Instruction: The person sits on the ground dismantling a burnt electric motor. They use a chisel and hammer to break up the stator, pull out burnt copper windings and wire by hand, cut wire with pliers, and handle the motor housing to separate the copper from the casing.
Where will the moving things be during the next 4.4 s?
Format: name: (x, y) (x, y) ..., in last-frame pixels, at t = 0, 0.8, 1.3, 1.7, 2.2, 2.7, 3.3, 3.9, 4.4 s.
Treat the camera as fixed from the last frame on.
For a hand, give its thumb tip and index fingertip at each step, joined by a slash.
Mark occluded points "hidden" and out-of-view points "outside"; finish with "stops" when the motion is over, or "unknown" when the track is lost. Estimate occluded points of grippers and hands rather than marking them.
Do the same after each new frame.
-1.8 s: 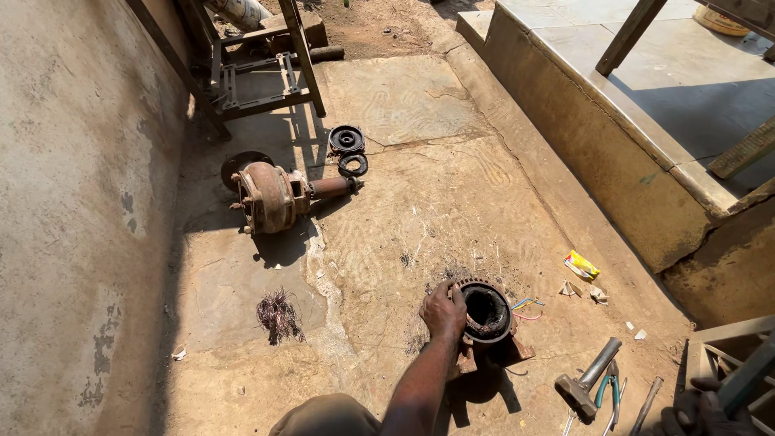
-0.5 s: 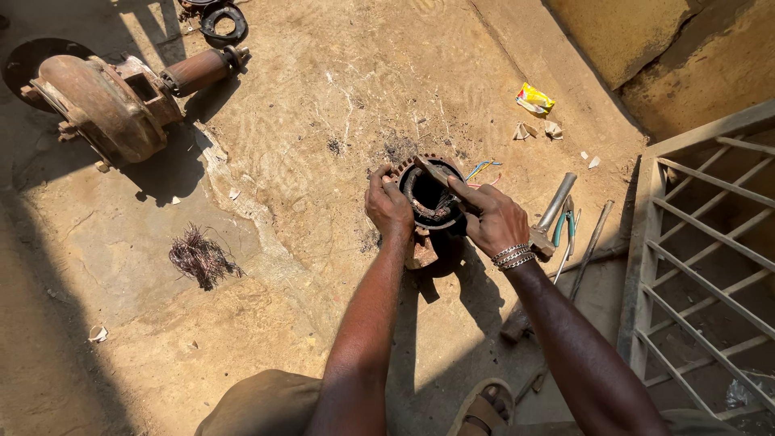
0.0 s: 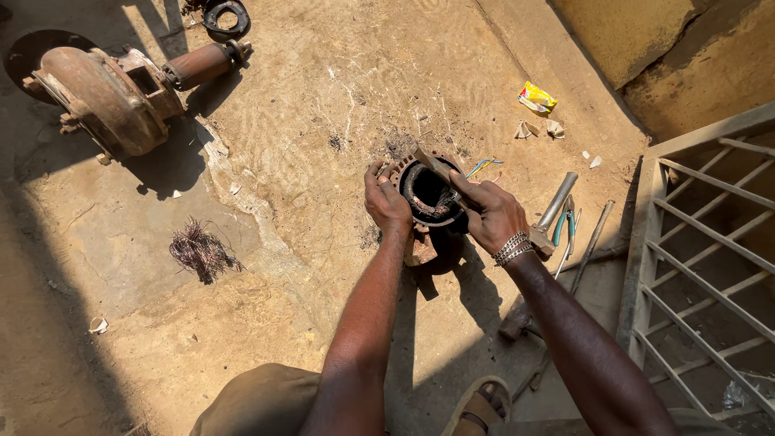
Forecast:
steel chisel with worn blue paint: (458, 187) (506, 146) (534, 152) (507, 194) (496, 212) (480, 209) (485, 185) (479, 170) (467, 193)
finned motor housing with burnt stator: (430, 194) (441, 167) (448, 168) (441, 176) (439, 176) (429, 178) (428, 179) (421, 182) (416, 188)
left hand: (377, 171)/(376, 155) (384, 148)/(382, 134) (391, 148)/(389, 132) (387, 156)/(387, 141) (385, 157)/(386, 142) (376, 160)/(377, 146) (377, 162)/(378, 147) (371, 168)/(373, 154) (370, 171)/(372, 156)
right hand: (467, 209)/(456, 175) (490, 168)/(487, 126) (518, 172)/(533, 132) (508, 207)/(509, 170) (500, 229)/(498, 191) (496, 221)/(509, 192) (503, 201)/(486, 176) (489, 184)/(482, 163) (478, 193)/(475, 171)

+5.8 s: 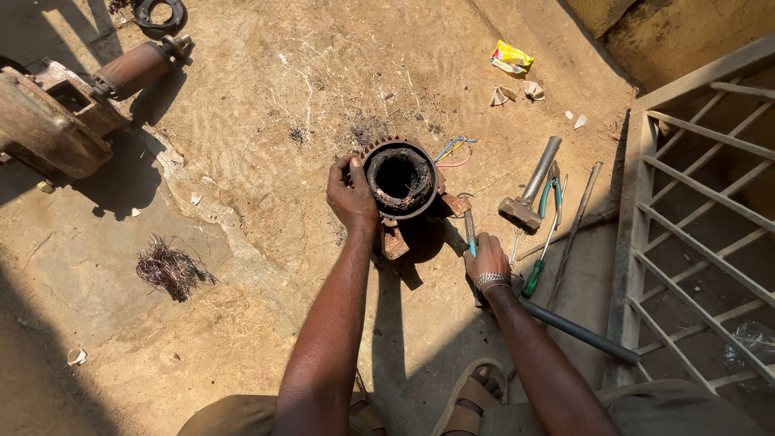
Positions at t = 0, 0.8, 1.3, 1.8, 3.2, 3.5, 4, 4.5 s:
steel chisel with worn blue paint: (472, 248) (489, 243) (487, 187) (453, 180) (473, 163) (441, 184) (446, 178) (448, 183)
finned motor housing with burnt stator: (398, 180) (417, 179) (404, 189) (395, 187) (394, 183) stops
left hand: (354, 159)/(354, 156) (376, 159)/(372, 157) (362, 170)/(360, 167) (354, 169)/(352, 166) (353, 164)/(351, 162) stops
right hand: (463, 249)/(476, 236) (485, 245)/(497, 233) (494, 181)/(494, 149) (460, 176)/(454, 145) (462, 172)/(461, 138) (457, 190)/(438, 155) (453, 178)/(451, 146) (451, 184)/(450, 154)

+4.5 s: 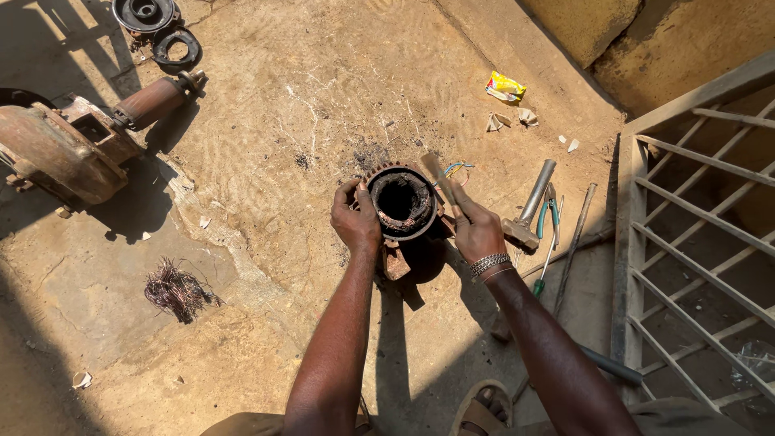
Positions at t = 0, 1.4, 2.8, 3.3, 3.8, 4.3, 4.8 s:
steel chisel with worn blue paint: (455, 206) (467, 200) (444, 210) (446, 202) (456, 193) (465, 202) (473, 201)

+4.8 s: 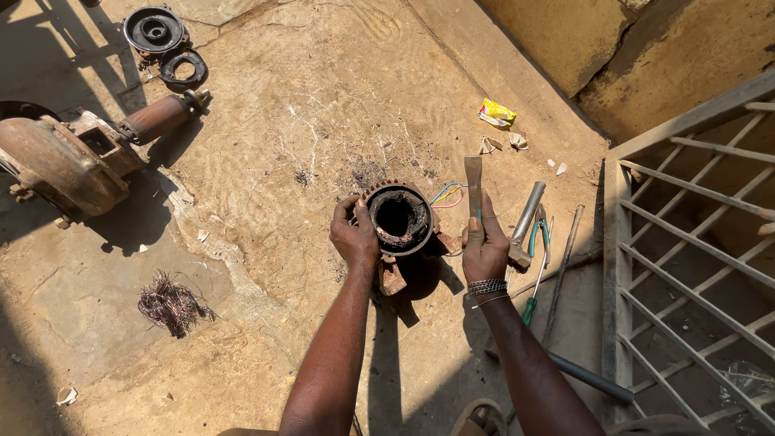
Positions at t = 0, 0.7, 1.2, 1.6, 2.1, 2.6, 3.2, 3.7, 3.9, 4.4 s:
steel chisel with worn blue paint: (476, 218) (442, 223) (447, 224) (480, 283) (465, 270) hidden hidden hidden hidden hidden
left hand: (358, 202)/(356, 199) (358, 202)/(356, 199) (358, 202)/(355, 198) (402, 208)/(396, 176) (419, 194)/(413, 184) (421, 183)/(412, 179) (404, 179)/(402, 173) (411, 175)/(401, 174) (406, 161)/(399, 168) (391, 203)/(390, 190)
right hand: (456, 221)/(462, 192) (451, 231)/(446, 201) (451, 224)/(455, 198) (469, 280)/(483, 271) (470, 224)/(478, 217) (441, 189)/(445, 185) (410, 185)/(414, 187) (426, 172)/(431, 162) (414, 177)/(418, 167) (406, 186)/(409, 189)

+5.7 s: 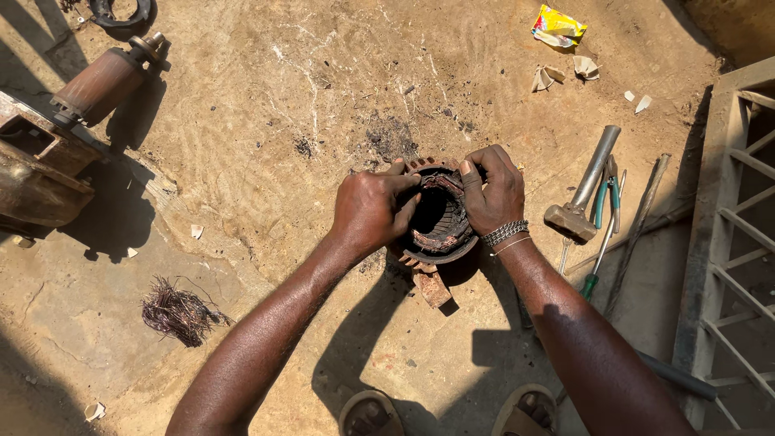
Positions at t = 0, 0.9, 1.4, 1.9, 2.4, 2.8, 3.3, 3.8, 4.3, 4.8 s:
steel chisel with worn blue paint: hidden hidden hidden hidden (645, 312) outside (587, 324) (452, 248) (531, 253) (510, 244)
finned motor housing with burnt stator: (436, 216) (437, 216) (449, 222) (446, 228) (443, 244) (438, 245) (437, 250) (427, 246) stops
left hand: (412, 196)/(414, 180) (422, 198)/(407, 176) (427, 196)/(421, 174) (417, 209)/(387, 199) (399, 229)/(377, 217) (394, 228)/(372, 215) (376, 242)/(369, 220) stops
right hand: (465, 159)/(470, 167) (466, 164)/(472, 168) (533, 287)/(544, 283) (535, 292)/(548, 284) (635, 283)/(656, 233) outside/(726, 418) (542, 282)/(541, 258) (422, 234)/(431, 219) (441, 226)/(449, 214) (424, 225)/(445, 215)

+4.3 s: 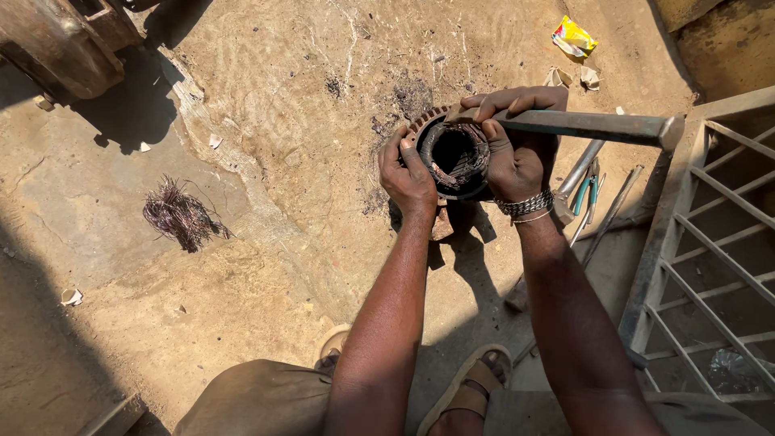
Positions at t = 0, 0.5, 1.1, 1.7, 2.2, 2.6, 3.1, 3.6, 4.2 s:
steel chisel with worn blue paint: (557, 124) (535, 122) (577, 126) (571, 130) (508, 116) (563, 131) (517, 122) (512, 124) (510, 124)
left hand: (404, 134)/(401, 122) (406, 136)/(403, 122) (405, 135)/(403, 122) (394, 140)/(394, 122) (392, 141)/(394, 123) (427, 139)/(410, 132) (436, 138)/(419, 128) (442, 135)/(425, 138) (440, 139)/(440, 120)
right hand: (475, 124)/(487, 109) (460, 122)/(482, 112) (476, 120)/(485, 109) (465, 128)/(473, 121) (454, 135)/(474, 126) (501, 134)/(516, 131) (505, 144)/(522, 142) (504, 142)/(519, 141) (501, 144)/(515, 142)

